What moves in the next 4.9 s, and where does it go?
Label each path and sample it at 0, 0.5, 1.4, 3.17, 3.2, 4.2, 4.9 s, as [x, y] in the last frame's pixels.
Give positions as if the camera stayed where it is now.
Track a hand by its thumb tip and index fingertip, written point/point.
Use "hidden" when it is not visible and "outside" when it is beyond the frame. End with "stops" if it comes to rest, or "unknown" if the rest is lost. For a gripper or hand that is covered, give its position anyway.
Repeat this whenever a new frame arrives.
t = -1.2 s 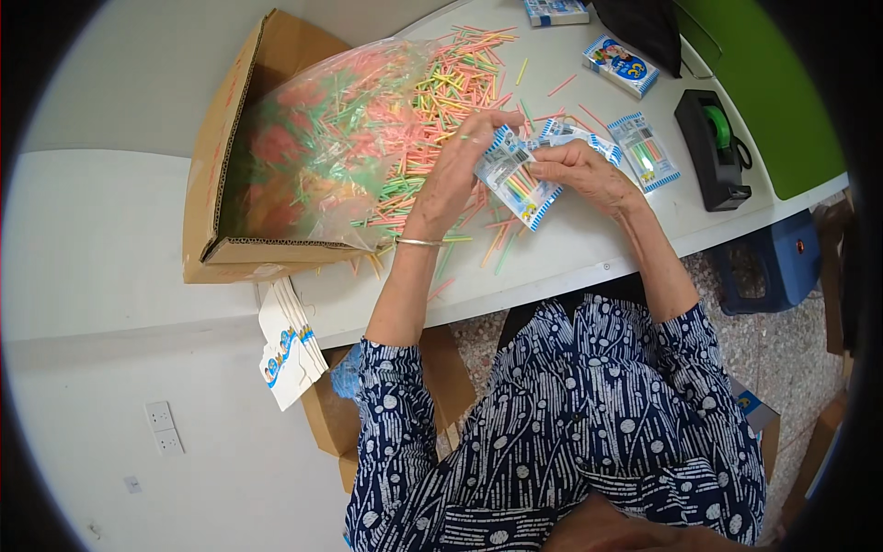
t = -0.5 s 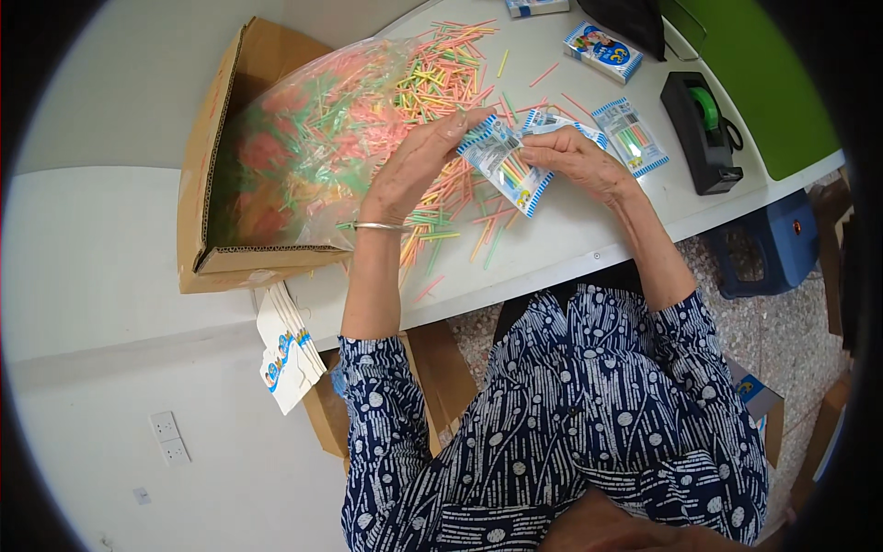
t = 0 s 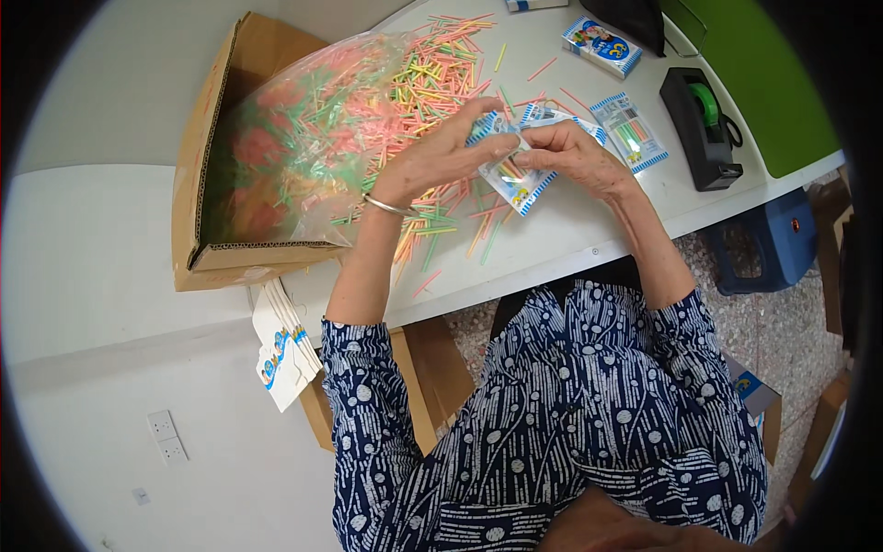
blue-edged clear candy packet: [512, 164] [526, 174] [614, 125] [624, 125] stops
blue-edged clear candy packet: [557, 120] [557, 120] [557, 120] [558, 129] [555, 129] [539, 126] [480, 91]
left hand: [506, 140]/[501, 112] [531, 156]/[517, 125] [506, 142]/[496, 123] [540, 221]/[503, 147] [542, 218]/[503, 146] [453, 128]/[445, 119] [444, 104]/[455, 99]
right hand: [517, 158]/[502, 156] [527, 173]/[515, 168] [610, 126]/[616, 97] [571, 115]/[583, 129] [566, 116]/[580, 132] [550, 120]/[569, 144] [473, 95]/[458, 95]

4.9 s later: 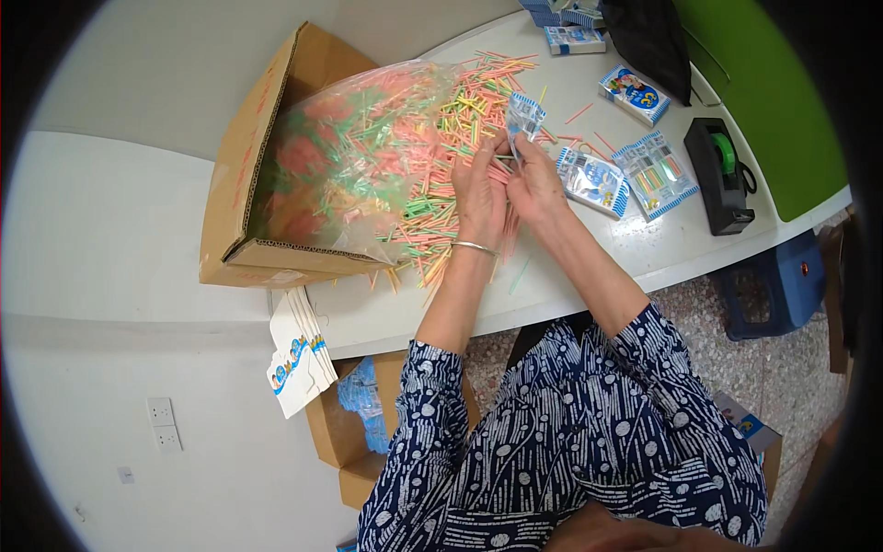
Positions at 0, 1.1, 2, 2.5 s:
blue-edged clear candy packet: [523, 130] [515, 169] [521, 207] [522, 207]
bunch of colorful candy straws: [494, 168] [457, 161] [479, 169] [470, 170]
left hand: [490, 140]/[501, 136] [443, 130]/[452, 138] [476, 128]/[487, 146] [457, 142]/[486, 151]
right hand: [516, 133]/[502, 131] [525, 168]/[521, 174] [531, 208]/[522, 214] [532, 208]/[526, 216]

